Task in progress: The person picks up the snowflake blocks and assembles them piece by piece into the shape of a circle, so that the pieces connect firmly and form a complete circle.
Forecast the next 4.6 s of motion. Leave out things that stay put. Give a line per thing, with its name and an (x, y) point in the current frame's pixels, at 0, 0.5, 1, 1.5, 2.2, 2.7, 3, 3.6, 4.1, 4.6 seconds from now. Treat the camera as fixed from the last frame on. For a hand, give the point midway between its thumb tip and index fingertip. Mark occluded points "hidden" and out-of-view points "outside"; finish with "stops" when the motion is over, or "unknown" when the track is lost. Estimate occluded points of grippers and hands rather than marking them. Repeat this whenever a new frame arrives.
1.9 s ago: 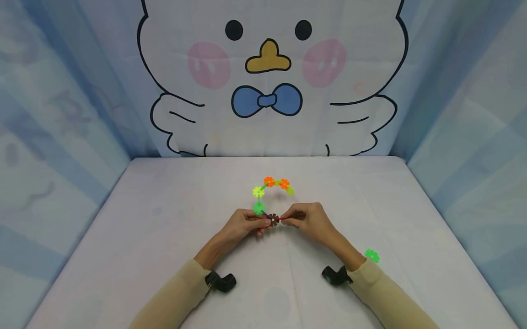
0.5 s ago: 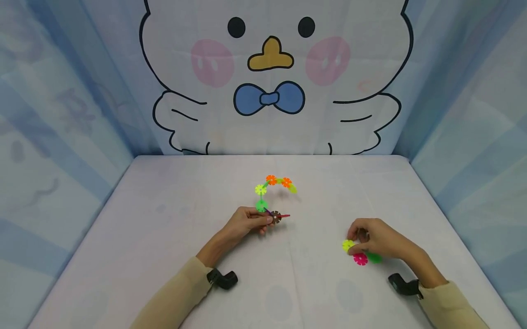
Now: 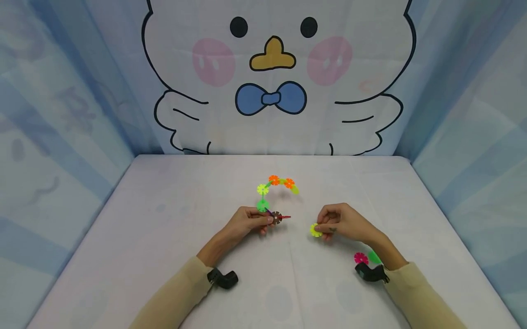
multicolored snowflake block ring: (275, 197) (275, 197) (276, 197) (275, 197) (275, 198) (276, 199) (275, 198) (287, 195) (283, 197) (279, 196)
yellow snowflake block: (316, 229) (297, 218) (295, 219) (295, 217) (293, 218) (292, 219) (289, 217) (283, 218) (279, 220) (277, 217)
right hand: (318, 228) (298, 215) (296, 216) (296, 214) (294, 214) (293, 216) (292, 215) (288, 218) (286, 219) (339, 238)

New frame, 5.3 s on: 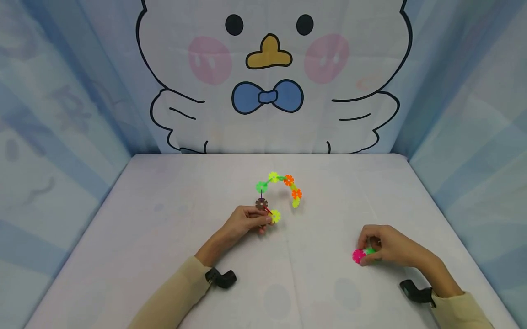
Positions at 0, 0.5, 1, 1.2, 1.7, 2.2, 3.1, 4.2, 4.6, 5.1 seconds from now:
pink snowflake block: (359, 256) (330, 234) (286, 217) stops
green snowflake block: (371, 253) (371, 253) (371, 253) (371, 253) (371, 253) (371, 253) (371, 253) (371, 253) (373, 254) (359, 247)
right hand: (361, 255) (334, 233) (291, 218) (289, 218) (288, 219) (287, 218) (285, 219) (359, 242) (373, 254) (359, 245)

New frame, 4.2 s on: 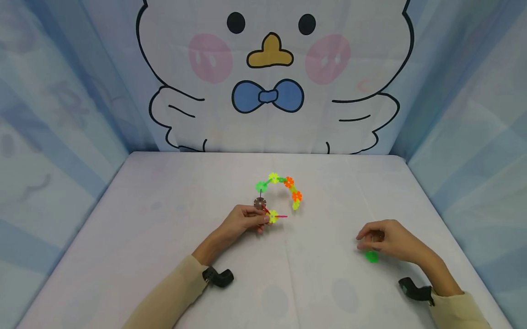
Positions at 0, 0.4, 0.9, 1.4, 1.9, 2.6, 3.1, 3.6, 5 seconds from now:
green snowflake block: (372, 256) (372, 255) (358, 248) (300, 221) (293, 219) (291, 218) (289, 220) (289, 221) (280, 217)
right hand: (357, 244) (371, 256) (358, 246) (303, 219) (295, 217) (292, 216) (292, 217) (290, 218) (283, 215)

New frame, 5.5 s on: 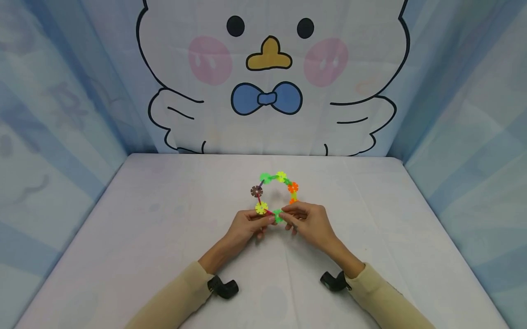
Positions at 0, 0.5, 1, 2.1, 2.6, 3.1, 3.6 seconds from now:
multicolored snowflake block ring: (276, 196) (279, 198) (277, 197) (276, 197) (277, 196) (277, 199) (274, 218)
yellow snowflake block: (262, 208) (264, 209) (261, 208) (260, 207) (258, 205) (261, 210) (260, 230)
pink snowflake block: (270, 213) (272, 215) (270, 214) (268, 212) (267, 212) (269, 214) (267, 233)
green snowflake block: (278, 216) (280, 218) (279, 216) (277, 215) (276, 215) (277, 217) (277, 236)
left hand: (276, 219) (277, 220) (276, 220) (274, 218) (274, 217) (269, 217) (259, 233)
right hand: (283, 213) (300, 202) (295, 206) (292, 209) (291, 212) (292, 213) (293, 232)

